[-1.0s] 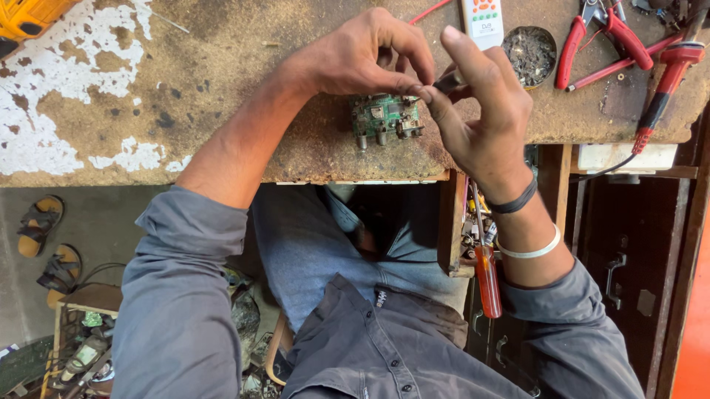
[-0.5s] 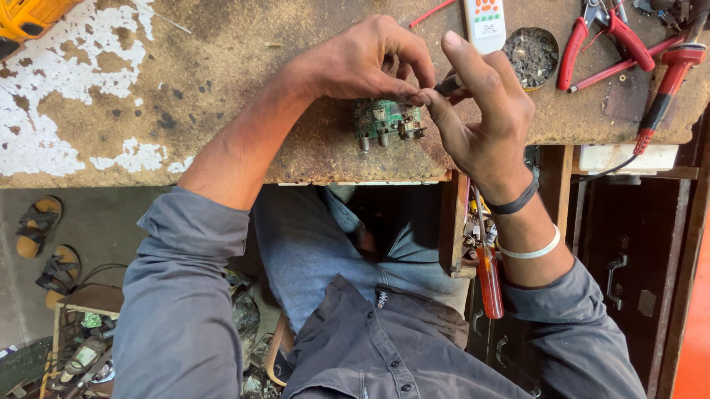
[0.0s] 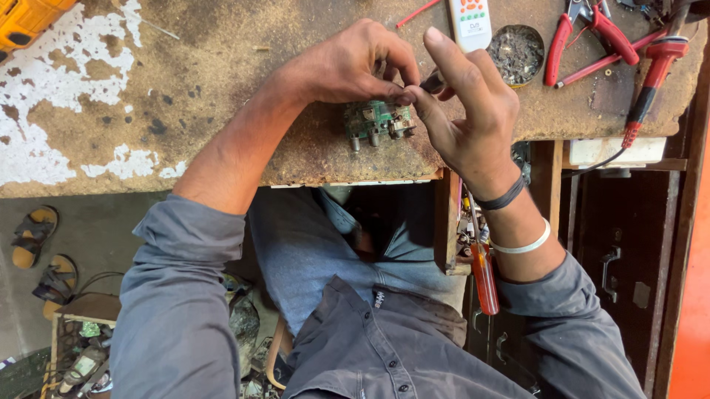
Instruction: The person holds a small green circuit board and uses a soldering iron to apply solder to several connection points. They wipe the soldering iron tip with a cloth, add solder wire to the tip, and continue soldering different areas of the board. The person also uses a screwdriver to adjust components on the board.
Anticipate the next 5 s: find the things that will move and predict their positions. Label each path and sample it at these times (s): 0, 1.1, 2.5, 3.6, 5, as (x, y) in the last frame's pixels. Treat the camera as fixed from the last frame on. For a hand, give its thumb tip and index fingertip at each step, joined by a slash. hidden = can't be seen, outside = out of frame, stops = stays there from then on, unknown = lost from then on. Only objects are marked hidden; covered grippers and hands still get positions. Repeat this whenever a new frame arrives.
left hand: (414, 104)/(412, 88) (410, 107)/(411, 91) (409, 105)/(415, 84) (410, 105)/(417, 81) (392, 79)/(402, 69)
right hand: (408, 87)/(438, 34) (407, 93)/(429, 43) (429, 96)/(436, 38) (427, 98)/(429, 44) (426, 81)/(461, 42)

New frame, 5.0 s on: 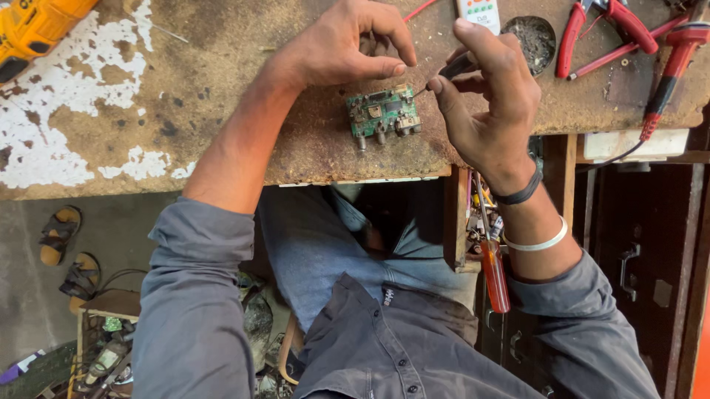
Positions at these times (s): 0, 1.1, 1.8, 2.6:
small black screwdriver with a white cap: (453, 69) (413, 72) (433, 69) (430, 70)
left hand: (399, 71)/(408, 60) (404, 95)/(415, 71) (420, 96)/(449, 67) (421, 102)/(438, 74)
right hand: (432, 72)/(466, 29) (401, 78)/(422, 83) (408, 81)/(428, 94) (411, 86)/(439, 83)

